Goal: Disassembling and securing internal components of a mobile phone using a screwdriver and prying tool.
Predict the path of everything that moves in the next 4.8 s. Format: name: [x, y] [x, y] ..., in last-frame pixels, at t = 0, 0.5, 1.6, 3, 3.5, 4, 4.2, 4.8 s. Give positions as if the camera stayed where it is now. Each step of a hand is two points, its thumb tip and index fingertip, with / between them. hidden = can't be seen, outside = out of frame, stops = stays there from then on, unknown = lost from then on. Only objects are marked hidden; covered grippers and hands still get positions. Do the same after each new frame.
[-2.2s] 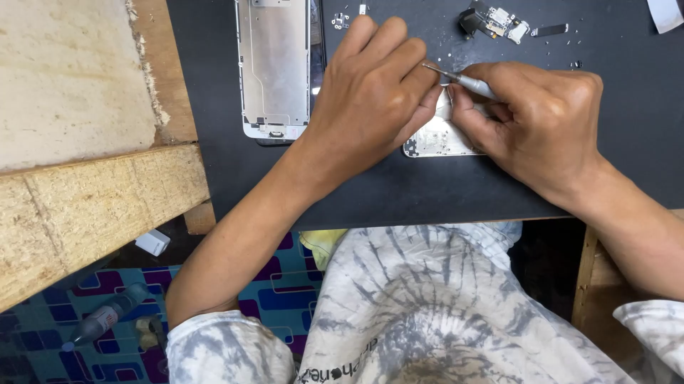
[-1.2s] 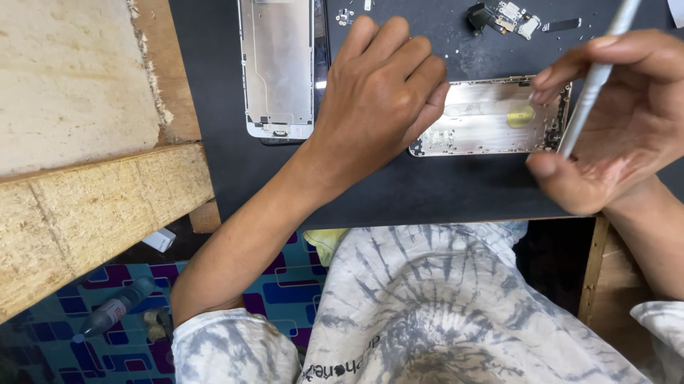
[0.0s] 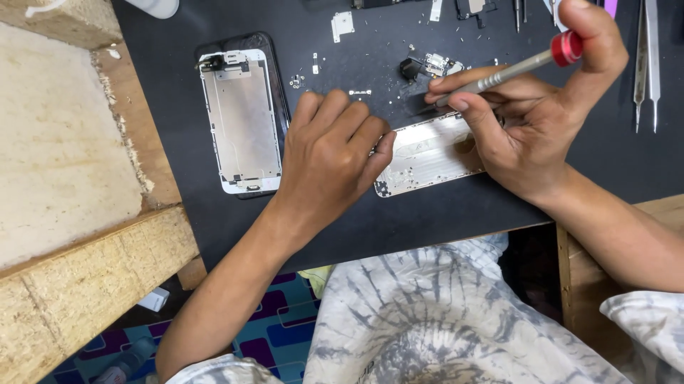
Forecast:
silver screwdriver with red cap: [502, 75] [484, 78] [481, 69] [477, 89] stops
left hand: [388, 127]/[377, 134] [376, 126]/[366, 137] [374, 126]/[366, 136] [378, 130]/[378, 121] [377, 128]/[377, 128] stops
right hand: [456, 80]/[514, 14] [449, 77]/[469, 45] [461, 68]/[524, 29] [449, 95]/[528, 41] [447, 94]/[518, 42] [454, 91]/[518, 41] [451, 89]/[511, 41] [453, 88]/[525, 39]

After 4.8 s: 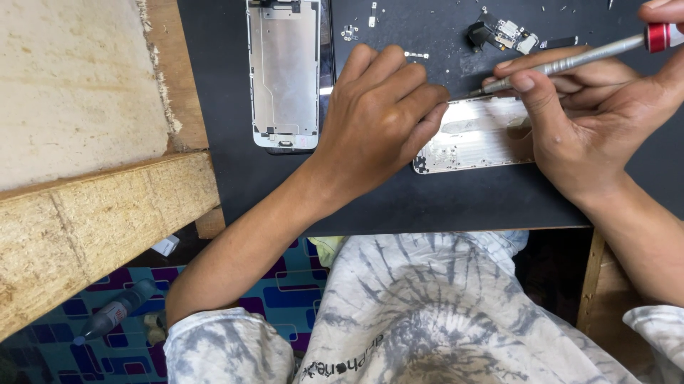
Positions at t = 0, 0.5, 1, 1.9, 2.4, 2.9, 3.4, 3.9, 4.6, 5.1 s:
right hand: [528, 64]/[645, 10] [527, 64]/[630, 8] [527, 64]/[640, 8] [526, 69]/[644, 14] [535, 65]/[664, 16] [520, 75]/[636, 23] [530, 69]/[653, 22] [521, 71]/[640, 25] [522, 67]/[644, 22] [519, 69]/[633, 25]

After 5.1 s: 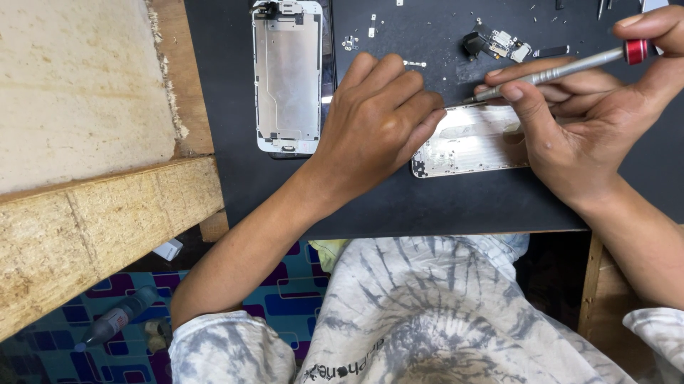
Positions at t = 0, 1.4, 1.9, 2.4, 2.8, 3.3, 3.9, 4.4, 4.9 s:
silver screwdriver with red cap: [547, 76] [559, 58] [566, 60] [594, 62] [552, 162] [484, 190] [481, 190] [474, 186] [472, 186]
silver phone rear housing: [483, 137] [482, 135] [483, 135] [481, 144] [483, 154] [486, 158] [487, 153] stops
left hand: [440, 104]/[435, 103] [439, 103]/[434, 102] [438, 103]/[433, 102] [430, 112]/[424, 114] [429, 123]/[421, 130] [428, 131]/[421, 134] stops
right hand: [513, 75]/[618, 33] [530, 54]/[637, 10] [541, 53]/[649, 11] [619, 63]/[645, 33] [551, 168]/[577, 156] [483, 192]/[496, 200] [475, 184]/[487, 198] [466, 184]/[479, 192] [466, 182]/[478, 192]

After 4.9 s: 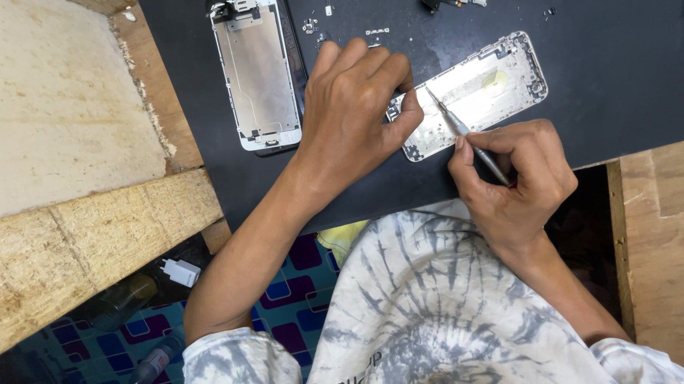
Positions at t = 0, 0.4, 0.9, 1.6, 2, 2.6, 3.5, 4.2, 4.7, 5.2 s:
silver screwdriver with red cap: [470, 141] [470, 140] [469, 138] [467, 143] [467, 145] [463, 141] [466, 140] [563, 52] [547, 11] outside
right hand: [463, 139]/[477, 145] [464, 140]/[477, 144] [462, 139]/[476, 143] [462, 129]/[472, 123] [463, 130]/[473, 115] [452, 131]/[465, 117] [452, 132]/[466, 122] [555, 49]/[593, 10] [549, 36]/[539, 15] outside

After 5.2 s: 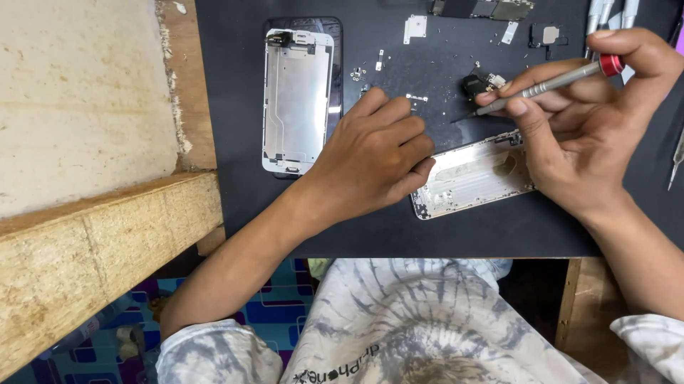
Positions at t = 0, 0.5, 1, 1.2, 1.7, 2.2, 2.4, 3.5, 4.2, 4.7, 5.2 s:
silver screwdriver with red cap: [540, 89] [538, 87] [546, 82] [544, 81] [543, 84] [548, 82] [549, 88] [547, 91] [559, 87] [561, 199] [473, 208]
silver phone rear housing: [476, 173] [474, 171] [474, 170] [473, 169] [473, 171] [473, 171] [474, 172] [477, 166] [479, 167] [482, 169] [492, 167]
left hand: [429, 155]/[419, 153] [430, 155]/[422, 149] [428, 152]/[423, 150] [430, 152]/[422, 150] [430, 153]/[423, 151] [431, 154]/[421, 152] [429, 153]/[420, 151] [427, 148]/[422, 145] [427, 146]/[420, 145] [427, 146]/[419, 146] [430, 144]/[429, 142]
right hand: [515, 98]/[593, 48] [519, 92]/[604, 50] [527, 84]/[618, 33] [524, 86]/[616, 33] [521, 86]/[616, 40] [528, 84]/[617, 39] [541, 82]/[597, 49] [541, 72]/[617, 67] [558, 72]/[636, 69] [566, 211]/[591, 208] [466, 206]/[481, 219]

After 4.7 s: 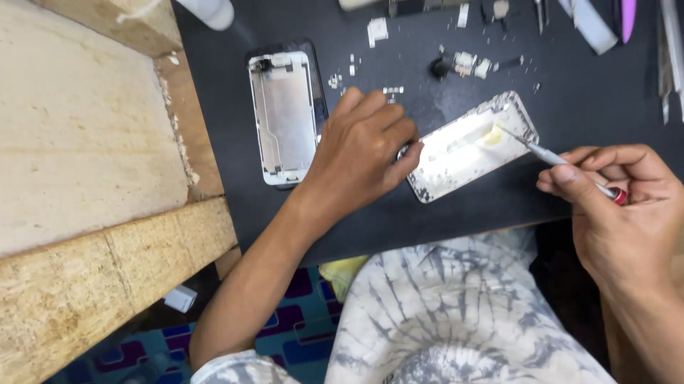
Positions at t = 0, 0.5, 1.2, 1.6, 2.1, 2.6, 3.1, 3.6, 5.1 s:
silver screwdriver with red cap: [560, 163] [474, 189] [458, 191] stops
left hand: [414, 137]/[406, 138] [416, 134]/[413, 133] [414, 138]/[416, 140] [414, 137]/[417, 141] [414, 139]/[416, 141] [412, 140]/[414, 144] [413, 141]/[412, 148] [413, 147]/[410, 155] [409, 146]/[408, 153]
right hand: [568, 174]/[592, 165] [468, 189]/[484, 197] [453, 190]/[465, 194] [452, 186]/[464, 194] [450, 186]/[462, 194] [450, 190]/[461, 195] [447, 191]/[456, 191] [443, 187]/[456, 181] [444, 183]/[459, 177]

